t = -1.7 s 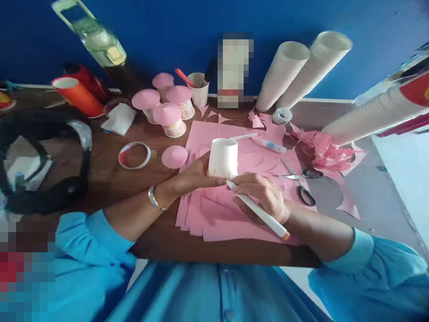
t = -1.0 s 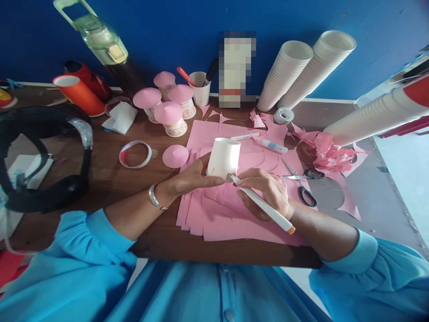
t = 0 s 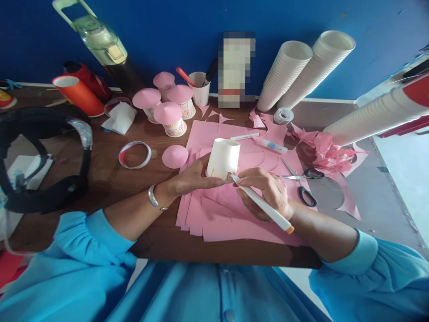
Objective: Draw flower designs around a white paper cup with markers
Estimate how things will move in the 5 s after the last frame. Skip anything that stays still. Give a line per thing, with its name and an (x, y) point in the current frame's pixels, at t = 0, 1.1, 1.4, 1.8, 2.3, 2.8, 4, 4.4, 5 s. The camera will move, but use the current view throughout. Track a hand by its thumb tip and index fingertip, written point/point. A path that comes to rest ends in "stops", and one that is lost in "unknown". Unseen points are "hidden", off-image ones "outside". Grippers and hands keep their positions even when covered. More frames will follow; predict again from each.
left hand: (225, 185)/(231, 165) (222, 175)/(234, 154) (226, 186)/(232, 163) (224, 182)/(232, 166) (224, 183)/(234, 167) (225, 183)/(235, 167) (225, 185)/(235, 164) (225, 185)/(236, 165) (221, 175)/(231, 156)
right hand: (240, 187)/(237, 186) (245, 186)/(241, 177) (239, 189)/(235, 183) (241, 192)/(240, 181) (240, 189)/(239, 187) (239, 189)/(237, 188) (239, 189)/(237, 187) stops

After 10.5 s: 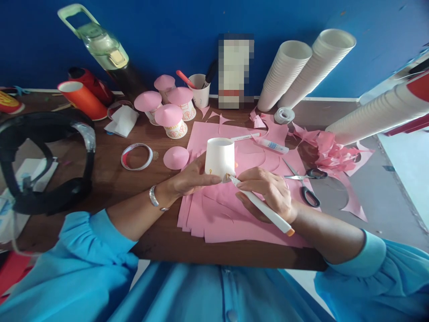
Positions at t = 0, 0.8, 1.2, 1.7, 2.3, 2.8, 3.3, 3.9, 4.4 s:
white paper cup: (221, 158) (222, 159) (222, 159) (221, 159) (222, 157) (219, 156) (215, 151) (219, 155) (219, 155)
white marker with orange end: (261, 206) (261, 206) (264, 204) (263, 205) (258, 204) (265, 203) (267, 190) (265, 189) (263, 187)
left hand: (225, 180)/(230, 165) (225, 182)/(231, 165) (223, 183)/(232, 163) (224, 182)/(231, 164) (225, 185)/(236, 163) (221, 180)/(232, 158) (205, 170)/(228, 154) (228, 182)/(226, 153) (232, 181)/(228, 153)
right hand: (238, 190)/(237, 190) (236, 191)/(235, 190) (238, 189)/(235, 188) (238, 190)/(236, 189) (236, 199)/(234, 188) (240, 192)/(240, 183) (248, 187)/(242, 174) (251, 202)/(238, 170) (247, 193)/(240, 163)

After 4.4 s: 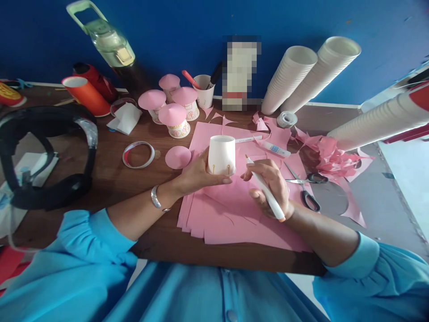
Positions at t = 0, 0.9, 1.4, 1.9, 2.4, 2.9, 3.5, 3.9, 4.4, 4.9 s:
white marker with orange end: (266, 190) (268, 201) (266, 201) stops
left hand: (234, 182)/(230, 154) (237, 186)/(231, 155) (238, 187)/(231, 157) (236, 187)/(230, 157) (236, 187)/(231, 156) (237, 190)/(231, 160) (238, 189)/(233, 157) (237, 188)/(233, 157) stops
right hand: (250, 195)/(244, 165) (244, 187)/(242, 185) (242, 187)/(240, 185) stops

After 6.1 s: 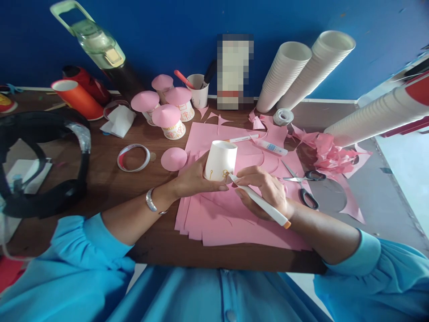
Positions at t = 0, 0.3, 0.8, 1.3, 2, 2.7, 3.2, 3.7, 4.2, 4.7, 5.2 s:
white marker with orange end: (260, 201) (261, 201) (262, 200) (262, 202) (262, 202) (261, 204) (261, 204) (264, 191) (257, 197) (260, 199) (259, 200)
left hand: (232, 190)/(229, 161) (231, 191)/(229, 162) (228, 188)/(226, 159) (228, 190)/(226, 162) (227, 189)/(225, 162) (227, 189)/(226, 159) (227, 190)/(226, 161) (221, 181)/(224, 152) (226, 183)/(227, 155) (224, 183)/(226, 153) (225, 181)/(231, 155)
right hand: (237, 186)/(233, 186) (238, 186)/(234, 184) (238, 183)/(236, 182) (238, 186)/(236, 186) (239, 187)/(236, 185) (238, 188)/(235, 188) (236, 189)/(232, 188) (243, 184)/(241, 171) (237, 194)/(235, 177) (241, 197)/(238, 177) (239, 201)/(237, 178)

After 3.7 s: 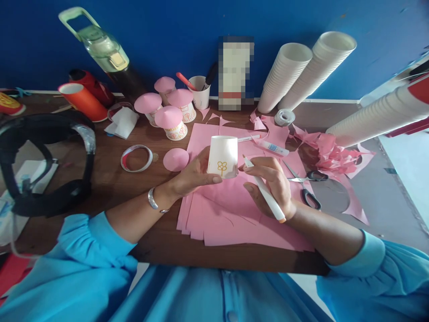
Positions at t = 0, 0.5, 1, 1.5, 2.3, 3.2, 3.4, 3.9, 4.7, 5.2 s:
white marker with orange end: (265, 191) (258, 197) (261, 199) stops
left hand: (223, 181)/(226, 153) (227, 183)/(228, 156) (225, 183)/(227, 154) (226, 181)/(232, 156) (232, 187)/(229, 159) (232, 189)/(229, 161) (231, 188)/(228, 163) (232, 190)/(228, 163) (232, 189)/(230, 159) (232, 190)/(230, 159)
right hand: (245, 184)/(243, 171) (238, 194)/(236, 177) (242, 197)/(240, 177) (240, 201)/(238, 178) (237, 191)/(236, 187) (238, 191)/(234, 188) (238, 191)/(233, 188) (236, 192)/(231, 190) (236, 190)/(232, 184) (237, 190)/(234, 186)

